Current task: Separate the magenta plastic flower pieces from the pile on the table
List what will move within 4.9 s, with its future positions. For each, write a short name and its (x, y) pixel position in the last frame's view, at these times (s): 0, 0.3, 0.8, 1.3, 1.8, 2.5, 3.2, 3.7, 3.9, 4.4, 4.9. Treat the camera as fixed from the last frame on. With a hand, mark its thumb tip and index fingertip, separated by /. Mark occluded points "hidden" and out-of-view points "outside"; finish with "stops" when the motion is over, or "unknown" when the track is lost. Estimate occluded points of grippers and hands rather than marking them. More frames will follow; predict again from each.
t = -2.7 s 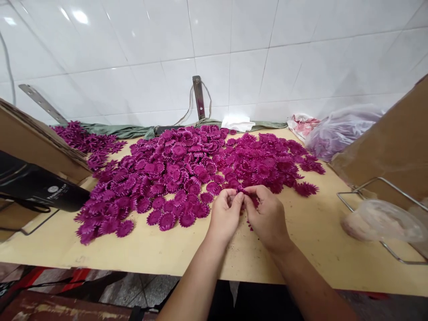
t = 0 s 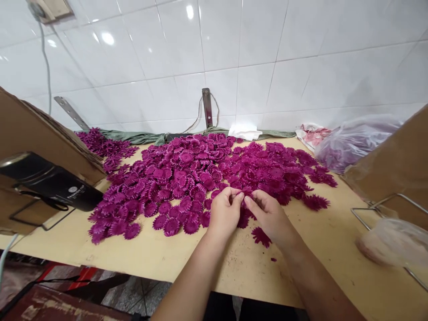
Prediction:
left hand: (241, 195)/(244, 197) (241, 196)/(245, 203) (239, 197)/(246, 196) (224, 191)/(226, 195) (240, 188)/(245, 183) (256, 208)/(253, 208) (262, 213)/(254, 215) (252, 208)/(241, 221) (256, 215)/(246, 221) (243, 214)/(233, 218) (255, 205)/(245, 214)
right hand: (244, 196)/(250, 207) (247, 201)/(251, 213) (245, 201)/(245, 211) (246, 203)/(250, 220) (255, 206)/(256, 205) (250, 211)/(254, 217) (256, 215)/(254, 212) (245, 218)/(248, 220) (251, 216)/(251, 219) (286, 173)/(277, 175) (256, 200)/(252, 198)

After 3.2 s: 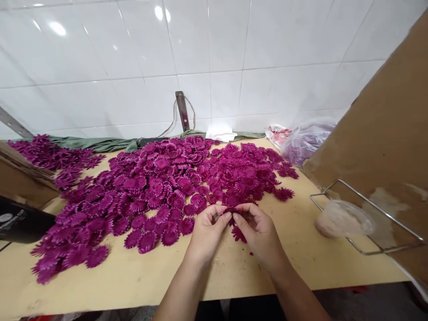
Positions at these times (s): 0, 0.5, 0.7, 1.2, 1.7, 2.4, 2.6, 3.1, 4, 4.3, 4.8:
magenta plastic flower piece: (231, 211) (225, 216) (225, 212) (219, 217) (226, 206) (264, 187) (251, 193) (249, 206) (237, 211) (236, 213) (233, 214)
left hand: (238, 212)/(232, 215) (229, 208)/(221, 222) (233, 215)/(225, 222) (221, 216)/(213, 221) (232, 205)/(224, 215) (217, 193)/(216, 206) (218, 185)/(213, 177) (215, 185)/(209, 172) (234, 211)/(236, 204) (238, 220)/(238, 207) (234, 216)/(237, 222)
right hand: (234, 214)/(233, 212) (224, 219)/(227, 220) (230, 216)/(229, 219) (257, 171)/(250, 174) (233, 200)/(229, 198) (259, 184)/(261, 187) (254, 193)/(256, 193) (252, 202)/(254, 202) (241, 213)/(238, 212) (240, 211)/(243, 224) (236, 213)/(245, 230)

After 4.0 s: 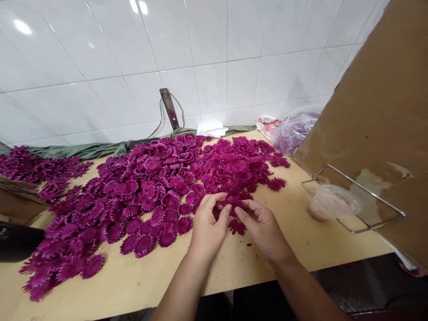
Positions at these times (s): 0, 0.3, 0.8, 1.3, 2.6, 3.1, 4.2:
left hand: (228, 206)/(229, 199) (231, 215)/(231, 202) (227, 211)/(231, 217) (225, 204)/(230, 213) (224, 206)/(221, 219) (198, 178)/(192, 164) (227, 218)/(227, 217)
right hand: (234, 207)/(232, 207) (233, 205)/(237, 218) (229, 207)/(239, 223) (236, 207)/(243, 222) (225, 208)/(226, 217) (240, 211)/(240, 216) (224, 215)/(226, 221)

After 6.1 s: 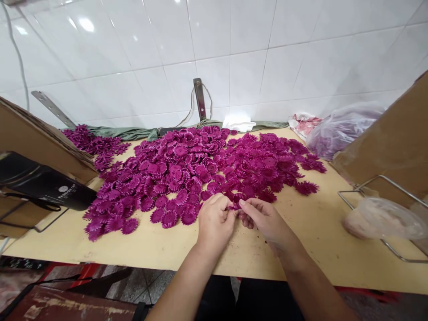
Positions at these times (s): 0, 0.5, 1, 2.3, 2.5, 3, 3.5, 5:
magenta plastic flower piece: (235, 205) (238, 206) (251, 192) hidden hidden hidden hidden hidden
magenta plastic flower piece: hidden hidden hidden (252, 218) (250, 218) (245, 207) hidden hidden
magenta plastic flower piece: hidden hidden hidden hidden hidden hidden (226, 197) (240, 217)
left hand: (229, 207)/(231, 216) (236, 205)/(237, 213) (235, 173)/(238, 180) (256, 219)/(250, 223) (246, 214)/(247, 221) (233, 195)/(236, 201) (229, 197)/(224, 199) (263, 218)/(256, 223)
right hand: (237, 199)/(242, 215) (239, 206)/(242, 212) (257, 217)/(265, 227) (251, 213)/(255, 213) (250, 212)/(253, 208) (251, 221)/(252, 222) (254, 209)/(255, 197) (246, 212)/(256, 229)

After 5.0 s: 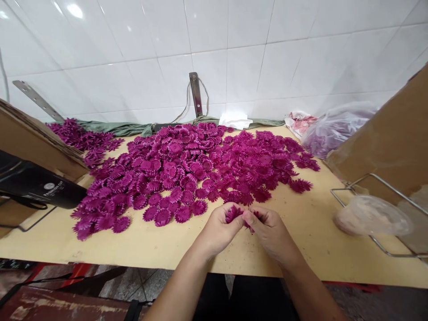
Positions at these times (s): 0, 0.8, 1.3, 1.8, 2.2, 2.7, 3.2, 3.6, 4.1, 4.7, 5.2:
magenta plastic flower piece: (250, 219) (250, 219) (250, 219) (250, 219) (250, 219) (250, 219) (250, 219) (250, 219) (250, 219) (253, 220) (233, 200)
magenta plastic flower piece: (234, 215) (229, 198) (234, 199) (239, 201) (247, 198) hidden hidden hidden hidden hidden hidden
left hand: (257, 216)/(250, 221) (245, 195)/(244, 192) (247, 196)/(238, 197) (245, 198)/(232, 213) (246, 197)/(230, 216) (231, 191)/(229, 195) (240, 201)/(235, 193) (238, 197)/(232, 207) (231, 209)/(235, 202) (221, 193)/(223, 199) (234, 190)/(224, 204)
right hand: (240, 210)/(251, 226) (250, 197)/(248, 187) (242, 203)/(240, 197) (236, 206)/(234, 202) (251, 192)/(251, 194) (270, 179)/(274, 166) (241, 199)/(243, 205) (241, 201)/(244, 205) (274, 180)/(271, 171) (247, 218)/(243, 224) (225, 205)/(226, 210)

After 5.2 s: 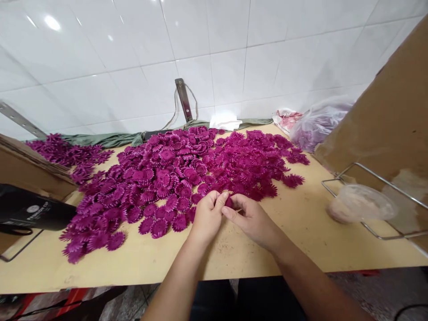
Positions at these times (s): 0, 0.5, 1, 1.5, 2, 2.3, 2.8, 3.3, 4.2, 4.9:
magenta plastic flower piece: (229, 202) (226, 202) (224, 204) (233, 201) (254, 190) hidden hidden hidden hidden hidden
magenta plastic flower piece: hidden hidden hidden hidden (229, 191) (242, 198) (244, 199) (226, 211) (226, 209) (223, 214)
left hand: (229, 193)/(220, 207) (234, 203)/(231, 202) (231, 194)/(219, 211) (238, 201)/(229, 211) (237, 198)/(228, 179) (250, 204)/(247, 198) (239, 203)/(243, 213) (230, 202)/(227, 216) (224, 194)/(228, 214) (222, 205)/(218, 223)
right hand: (221, 208)/(223, 213) (231, 209)/(234, 208) (227, 209)/(223, 201) (234, 198)/(234, 201) (256, 184)/(257, 185) (249, 194)/(249, 197) (263, 185)/(259, 192) (255, 180)/(249, 178) (230, 203)/(229, 206) (261, 175)/(264, 177)

